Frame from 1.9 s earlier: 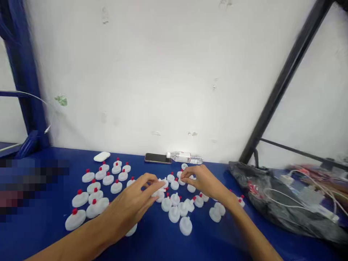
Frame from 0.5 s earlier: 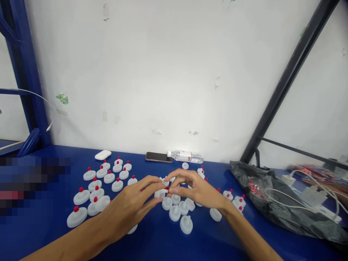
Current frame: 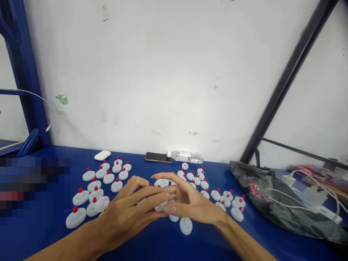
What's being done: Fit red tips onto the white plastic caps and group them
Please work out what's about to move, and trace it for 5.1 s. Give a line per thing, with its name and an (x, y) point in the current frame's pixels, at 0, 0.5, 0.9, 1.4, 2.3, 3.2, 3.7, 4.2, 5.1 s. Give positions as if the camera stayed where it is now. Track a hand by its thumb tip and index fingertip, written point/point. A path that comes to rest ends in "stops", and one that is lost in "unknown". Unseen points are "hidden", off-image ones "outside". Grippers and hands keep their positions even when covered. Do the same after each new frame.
white plastic cap: (161, 204) (166, 198) (190, 176) stops
white plastic cap: hidden hidden hidden hidden (160, 193) (156, 193) (158, 195) (159, 191) (164, 203)
small red tip: hidden hidden hidden hidden hidden hidden hidden (171, 186) (170, 211)
left hand: (161, 205)/(169, 194) (162, 205)/(172, 197) (150, 194)/(165, 190) (149, 197)/(165, 196) (149, 199)/(165, 200) (157, 193)/(165, 184) (157, 195)/(166, 186) (160, 197)/(165, 184) (159, 204)/(166, 196)
right hand: (167, 212)/(155, 177) (169, 202)/(166, 184) (181, 175)/(182, 180) (192, 206)/(192, 200) (219, 212)/(217, 210) (184, 201)/(182, 200) (178, 195)/(182, 197) (169, 188)/(168, 188) (169, 226)/(154, 189)

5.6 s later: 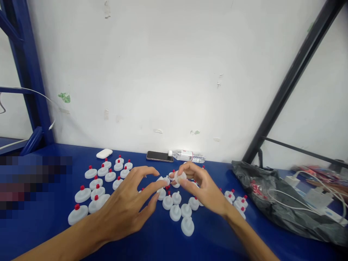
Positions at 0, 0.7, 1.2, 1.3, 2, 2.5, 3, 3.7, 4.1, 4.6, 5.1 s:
white plastic cap: (180, 178) (183, 187) hidden hidden hidden hidden hidden hidden hidden hidden hidden
white plastic cap: (177, 198) (177, 198) (177, 198) (179, 197) (165, 191) (160, 187) (159, 191) (160, 191) (160, 189) (161, 194) (164, 202)
small red tip: hidden hidden hidden hidden hidden hidden (172, 190) (172, 188) (173, 184) (173, 193) (173, 210)
left hand: (154, 191)/(167, 184) (152, 192)/(166, 185) (152, 192)/(166, 186) (152, 192)/(166, 188) (165, 202)/(169, 183) (158, 192)/(165, 180) (158, 194)/(167, 184) (159, 196)/(166, 182) (160, 195)/(166, 181) (160, 199)/(167, 185) (161, 206)/(170, 194)
right hand: (177, 181)/(177, 177) (182, 176)/(182, 183) (178, 187)/(178, 188) (178, 192)/(179, 195) (169, 195)/(169, 192) (173, 184)/(169, 185) (172, 193)/(173, 196) (171, 185)/(170, 184) (171, 188)/(171, 184) (172, 200)/(171, 188) (168, 224)/(158, 197)

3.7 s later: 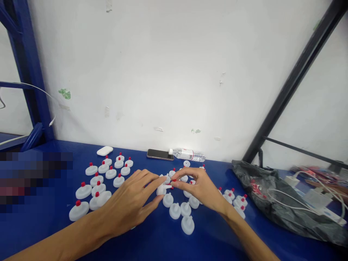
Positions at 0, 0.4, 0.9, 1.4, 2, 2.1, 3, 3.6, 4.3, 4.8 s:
white plastic cap: (163, 188) (163, 187) (164, 192) (168, 200) (183, 184) (180, 187) hidden hidden hidden hidden
white plastic cap: hidden hidden hidden hidden hidden hidden (158, 179) (155, 183) (152, 183) (155, 181)
small red tip: (173, 186) (175, 182) (174, 191) (174, 208) hidden hidden hidden hidden hidden hidden
left hand: (160, 193)/(167, 180) (161, 193)/(167, 178) (161, 196)/(168, 183) (162, 204)/(172, 192) (150, 186)/(165, 180) (150, 186)/(165, 180) (148, 180)/(162, 178) (156, 186)/(163, 176) (146, 187)/(158, 177) (148, 183)/(159, 173)
right hand: (172, 183)/(171, 182) (173, 186)/(172, 182) (174, 198)/(172, 186) (169, 221)/(160, 194) (179, 177)/(178, 180) (177, 184)/(175, 186) (161, 182)/(157, 180) (168, 178)/(166, 180) (168, 180)/(167, 183) (160, 185)/(162, 180)

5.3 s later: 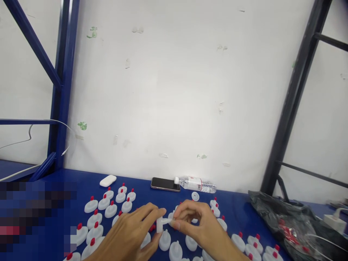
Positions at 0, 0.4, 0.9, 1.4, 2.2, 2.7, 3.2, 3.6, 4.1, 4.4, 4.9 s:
white plastic cap: (162, 224) (163, 228) (172, 247) (197, 198) (229, 209) (228, 216) stops
white plastic cap: (173, 220) (173, 220) (173, 220) (173, 220) (173, 220) (173, 220) (175, 222) (161, 226) (161, 222) (161, 223) (167, 233)
small red tip: (173, 220) (172, 225) hidden hidden hidden (229, 209) stops
small red tip: hidden hidden hidden hidden hidden hidden hidden hidden hidden (175, 221) (178, 238)
left hand: (154, 226)/(166, 210) (161, 229)/(169, 216) (170, 245)/(176, 228) (160, 228)/(170, 213) (160, 255)/(176, 243) (158, 234)/(169, 234) (160, 231)/(168, 236) (165, 236)/(167, 208) (162, 229)/(169, 214) (159, 230)/(166, 214) (166, 243)/(175, 222)
right hand: (171, 223)/(173, 222) (170, 225)/(173, 221) (177, 252)/(159, 227) (197, 186)/(192, 195) (225, 198)/(228, 195) (184, 210)/(178, 200) (178, 220)/(171, 226) (180, 224)/(164, 218) (175, 231)/(179, 233) (175, 221)/(174, 222) (176, 247)/(169, 214)

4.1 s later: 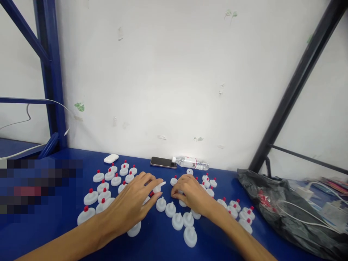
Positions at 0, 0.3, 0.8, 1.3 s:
white plastic cap: (158, 188) (158, 190) (162, 195) (175, 191)
small red tip: hidden (170, 187) (172, 198) hidden
left hand: (159, 193)/(165, 183) (157, 194)/(162, 183) (161, 201)/(169, 187) (155, 192)/(166, 188)
right hand: (170, 196)/(173, 197) (170, 187)/(169, 188) (169, 203)/(164, 182) (171, 193)/(165, 188)

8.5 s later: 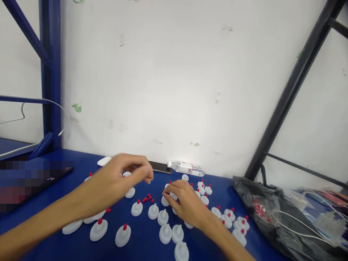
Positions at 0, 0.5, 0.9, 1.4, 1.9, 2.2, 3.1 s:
white plastic cap: (153, 212) (153, 212) (153, 212) (158, 206) (163, 202) stops
small red tip: hidden hidden (147, 197) (153, 195) (160, 192) (163, 194) hidden
left hand: (150, 173)/(149, 180) (146, 192)/(149, 199) (145, 198)/(147, 203) (147, 187)/(149, 188) (157, 194)/(163, 193) (157, 196)/(166, 197) (157, 196)/(164, 198)
right hand: (166, 196)/(162, 198) (157, 206)/(153, 206) (157, 206)/(154, 206) (161, 199)/(160, 203) (161, 195)/(161, 188) (161, 196)/(161, 185) (158, 204)/(162, 185)

